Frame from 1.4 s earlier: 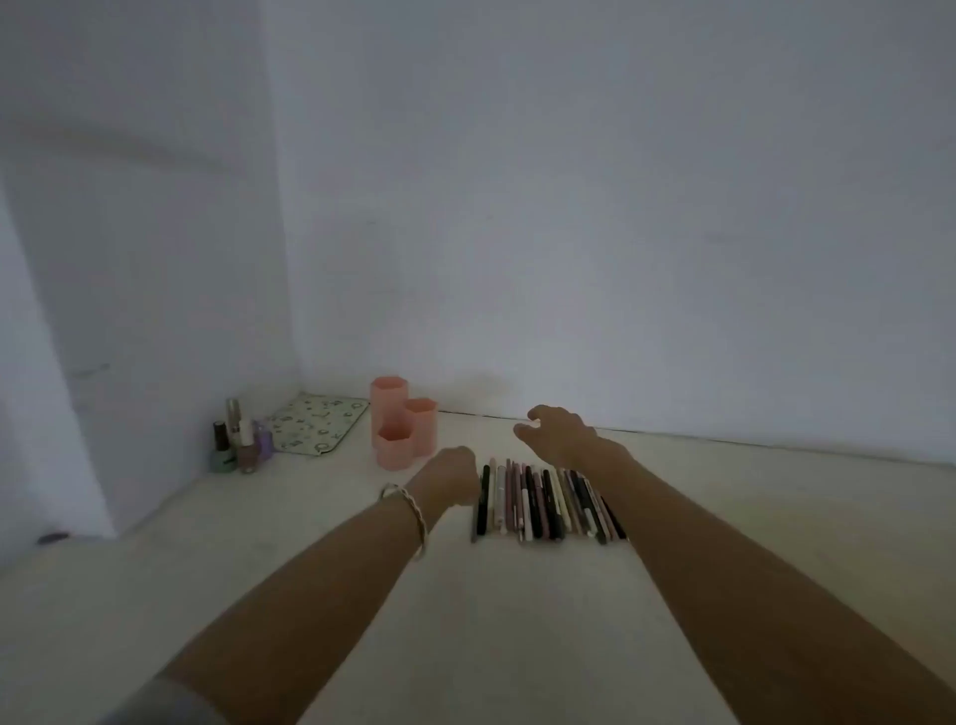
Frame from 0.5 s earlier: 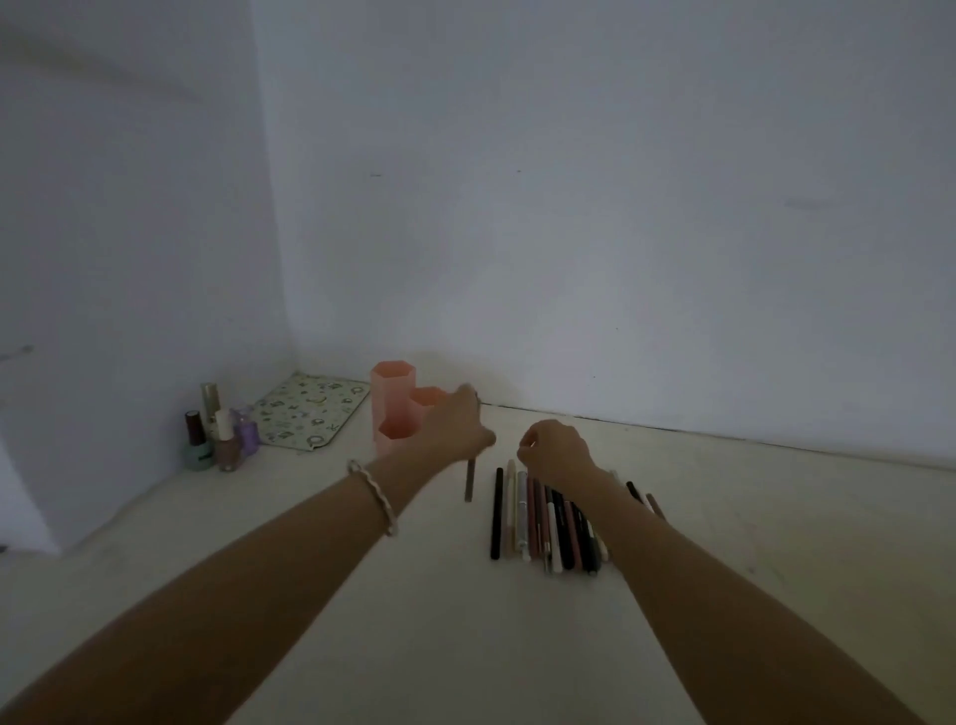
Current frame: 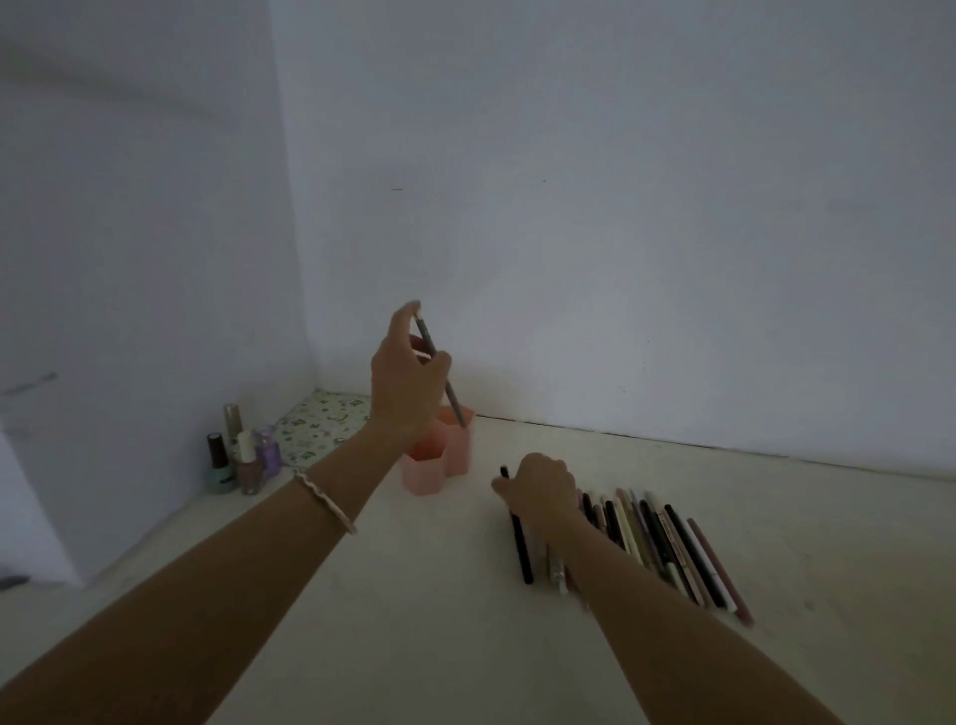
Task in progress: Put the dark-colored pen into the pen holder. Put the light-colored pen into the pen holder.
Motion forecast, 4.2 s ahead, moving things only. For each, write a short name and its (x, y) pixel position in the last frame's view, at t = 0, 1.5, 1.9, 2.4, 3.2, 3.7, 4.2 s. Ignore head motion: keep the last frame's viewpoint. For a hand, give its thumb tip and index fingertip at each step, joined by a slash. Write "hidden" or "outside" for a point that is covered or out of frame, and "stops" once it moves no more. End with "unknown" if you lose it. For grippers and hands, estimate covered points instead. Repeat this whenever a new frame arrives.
dark taupe pen: (442, 371) (407, 383) stops
black pen: (517, 531) (426, 380) stops
light beige pen: hidden (550, 553) (541, 557) (497, 431) (401, 329) (399, 353) (396, 376)
silver-gray pen: (558, 549) (558, 549) (558, 549) (524, 548) (535, 373) (449, 350) (427, 389)
left hand: (438, 354)/(418, 300) (545, 496)/(534, 508) (527, 501)/(526, 494) (503, 403)/(488, 348) (396, 313)/(382, 273) (372, 354)/(373, 333) (487, 424)/(483, 428)
right hand: (500, 479)/(520, 493) (568, 385)/(565, 358) (590, 423)/(582, 399) (522, 507)/(547, 501) (549, 343)/(543, 356) (469, 329)/(465, 319) (516, 360)/(512, 339)

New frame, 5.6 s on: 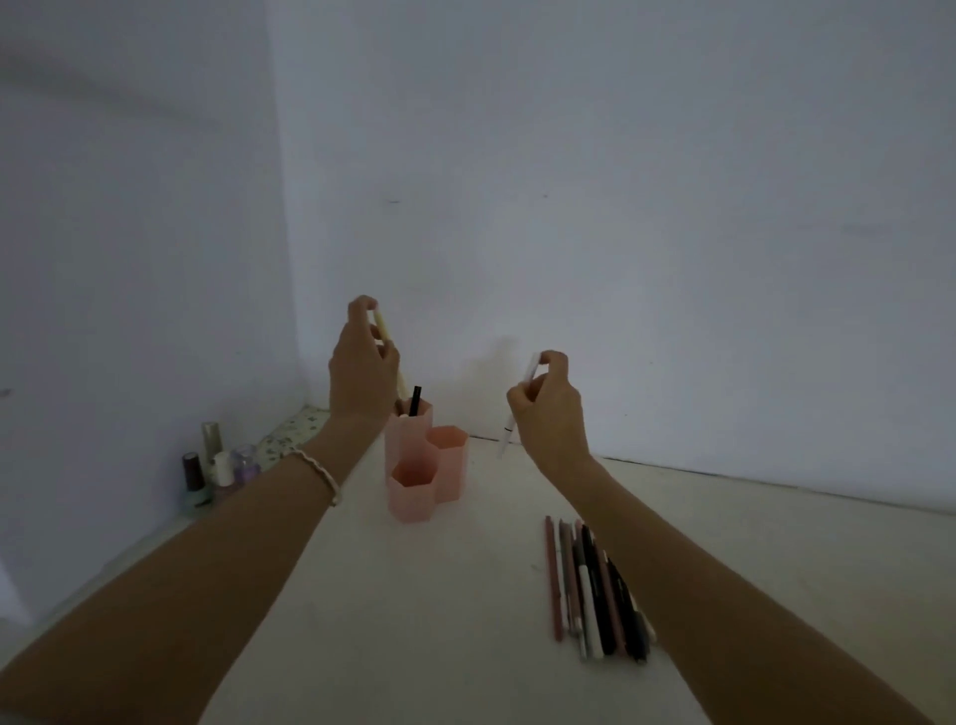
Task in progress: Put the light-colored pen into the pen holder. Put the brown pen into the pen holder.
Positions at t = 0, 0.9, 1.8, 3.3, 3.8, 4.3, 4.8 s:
thin cream pen: (388, 347) hidden (400, 403) hidden hidden hidden hidden
reddish-brown pen: (554, 577) (554, 577) (547, 605) (468, 420) (399, 363) (413, 381) (427, 398)
thin white pen: (565, 576) (565, 576) (565, 576) (548, 596) (507, 386) (420, 387) hidden
left hand: (385, 342)/(376, 305) (400, 358)/(404, 338) (561, 549)/(545, 543) (459, 390)/(441, 345) (399, 355)/(399, 318) (372, 348)/(375, 319) (548, 526)/(540, 530)
right hand: (521, 386)/(530, 363) (468, 382)/(459, 351) (602, 438)/(586, 421) (529, 528)/(540, 534) (516, 364)/(526, 330) (429, 372)/(423, 352) (587, 390)/(580, 363)

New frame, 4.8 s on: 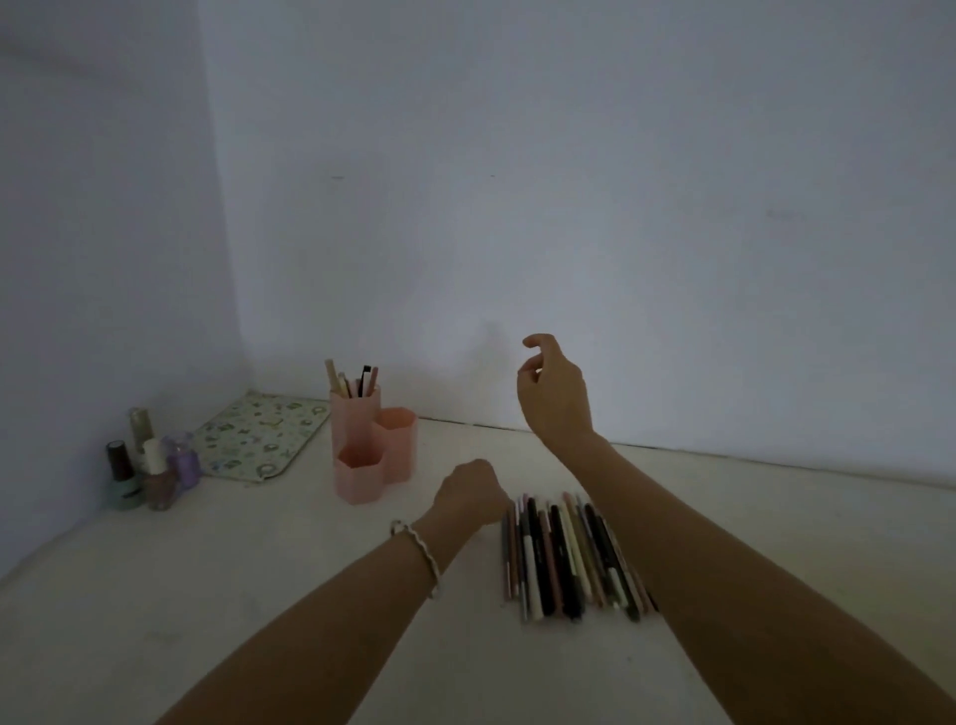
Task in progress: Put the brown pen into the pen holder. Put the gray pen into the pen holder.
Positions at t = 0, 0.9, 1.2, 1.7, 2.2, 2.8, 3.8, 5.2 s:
thin gray pen: (506, 556) (455, 471) (418, 385) (353, 377) hidden hidden hidden hidden
rose-brown pen: (514, 553) (514, 556) (500, 505) (421, 362) (373, 381) hidden hidden hidden
gray and silver pen: (523, 568) (523, 568) (523, 568) (523, 568) (523, 568) (492, 585) (464, 407) hidden
left hand: (497, 502)/(489, 506) (460, 427)/(454, 379) (417, 354)/(410, 306) (325, 346)/(325, 332) (337, 338)/(343, 317) (494, 523)/(490, 514) (465, 379)/(453, 320) (329, 348)/(332, 320)
right hand: (534, 368)/(527, 343) (510, 503)/(521, 499) (485, 451)/(502, 461) (449, 323)/(450, 312) (399, 358)/(394, 342) (549, 398)/(534, 390) (482, 501)/(508, 504) (401, 363)/(392, 336)

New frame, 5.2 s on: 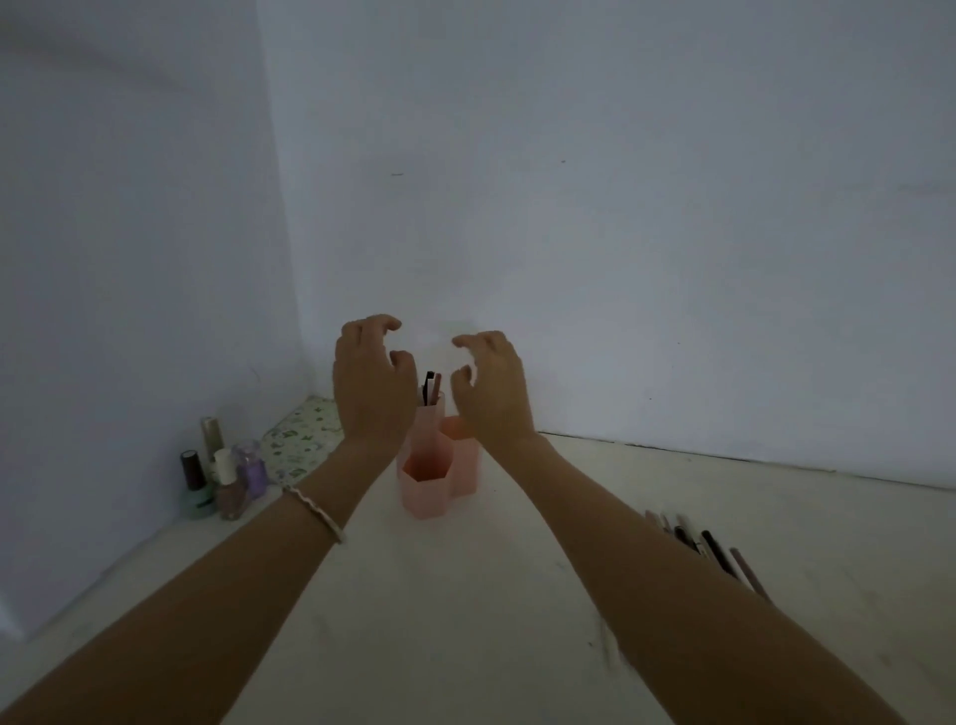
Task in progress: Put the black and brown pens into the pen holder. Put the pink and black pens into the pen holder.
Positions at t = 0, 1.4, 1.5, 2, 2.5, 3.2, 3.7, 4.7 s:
white pen with dark cap: hidden (544, 443) (495, 369) hidden hidden hidden hidden hidden
brown pen: hidden (655, 625) (636, 580) (506, 381) hidden hidden hidden hidden
pink pen: (665, 641) (665, 641) (665, 641) (665, 641) (665, 641) (560, 599) (560, 449) (411, 386)
black pen: (616, 599) (616, 599) (616, 599) (616, 599) (616, 599) (616, 599) (604, 603) (463, 342)
left hand: (394, 354)/(396, 324) (540, 435)/(534, 389) (494, 378)/(486, 332) (388, 361)/(387, 359) (390, 364)/(392, 337) (553, 520)/(546, 502) (552, 422)/(542, 347) (372, 360)/(374, 333)
right hand: (467, 369)/(457, 340) (602, 523)/(618, 528) (597, 493)/(608, 487) (517, 348)/(520, 322) (444, 377)/(434, 358) (636, 429)/(617, 426) (593, 542)/(599, 543) (474, 323)/(488, 292)

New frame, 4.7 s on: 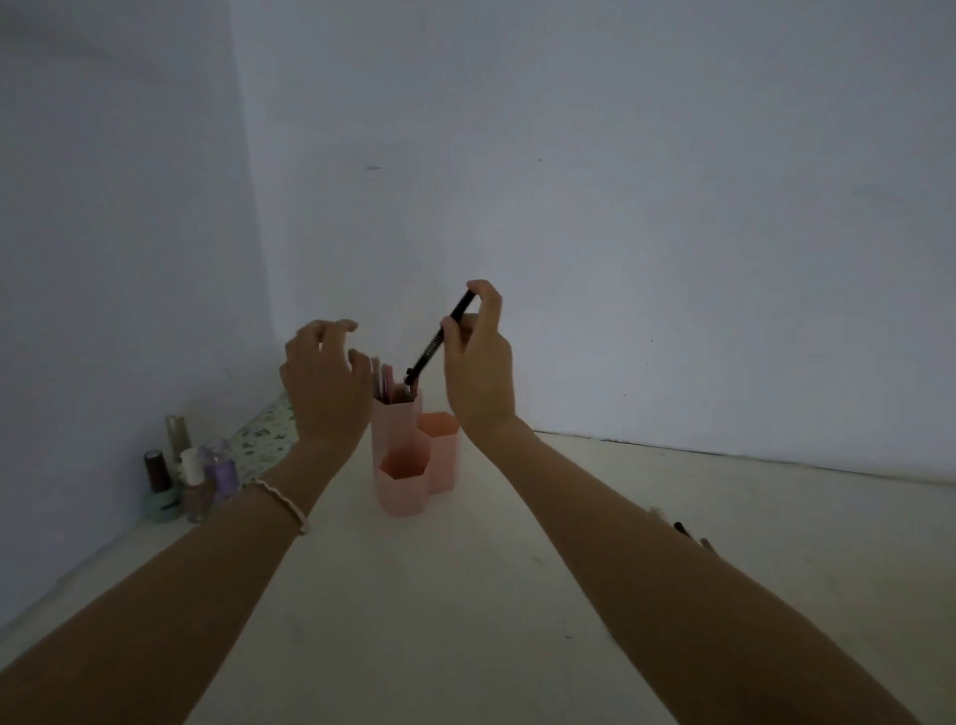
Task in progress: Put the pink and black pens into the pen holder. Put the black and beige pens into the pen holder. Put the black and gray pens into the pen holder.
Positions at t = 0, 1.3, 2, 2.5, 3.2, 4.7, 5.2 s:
black pen: (441, 338) (406, 386) (406, 386) hidden hidden hidden hidden
slim black pen: hidden (554, 614) (489, 395) hidden hidden hidden hidden
beige pen with dark rings: (624, 600) (624, 600) (598, 516) (509, 392) hidden hidden hidden
black pen: (630, 585) (630, 585) (630, 585) (630, 585) hidden (531, 463) (399, 332)
dark pen with silver end: (619, 588) (619, 588) (619, 588) (619, 588) hidden (605, 599) (558, 415)
left hand: (347, 357)/(349, 329) (561, 535)/(554, 514) (493, 387)/(470, 314) (388, 358)/(387, 332) (362, 337)/(359, 297) (537, 444)/(518, 384) (393, 315)/(372, 263)
right hand: (451, 319)/(465, 289) (629, 430)/(609, 424) (570, 447)/(584, 458) (544, 324)/(542, 324) (445, 368)/(429, 346) (605, 537)/(613, 537) (565, 369)/(570, 361)

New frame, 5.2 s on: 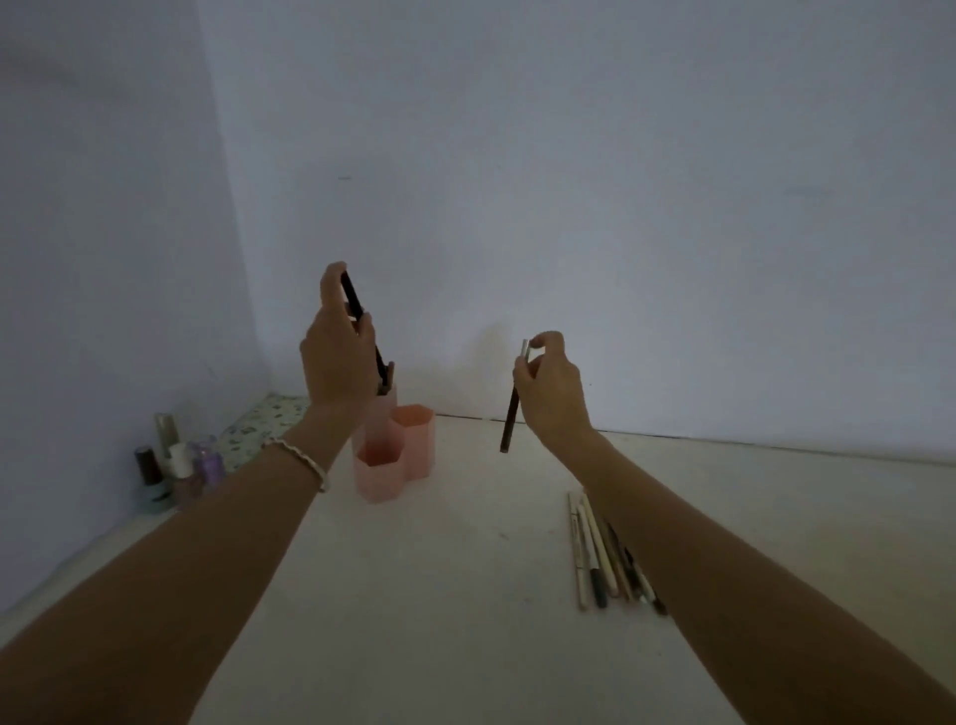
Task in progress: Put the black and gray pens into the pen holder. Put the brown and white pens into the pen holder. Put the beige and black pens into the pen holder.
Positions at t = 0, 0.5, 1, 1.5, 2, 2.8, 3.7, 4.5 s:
black pen: (366, 329) (383, 379) hidden hidden hidden hidden hidden hidden
dark pen with silver end: (514, 401) (406, 332) hidden hidden hidden hidden hidden hidden
tan pen: (577, 553) (577, 559) (577, 564) (577, 570) (531, 461) (408, 346) hidden hidden
cream pen with dark gray cap: (592, 556) (592, 556) (592, 556) (592, 556) (592, 556) (531, 428) (365, 368) (372, 374)
left hand: (361, 314)/(340, 267) (314, 347)/(318, 325) (366, 349)/(368, 325) (574, 531)/(558, 511) (515, 493)/(509, 459) (418, 352)/(382, 286) (325, 338)/(325, 305) (596, 532)/(575, 515)
right hand: (522, 359)/(527, 351) (423, 309)/(428, 291) (439, 361)/(426, 328) (603, 381)/(582, 376) (599, 442)/(591, 443) (526, 394)/(529, 398) (384, 354)/(377, 351) (628, 385)/(608, 376)

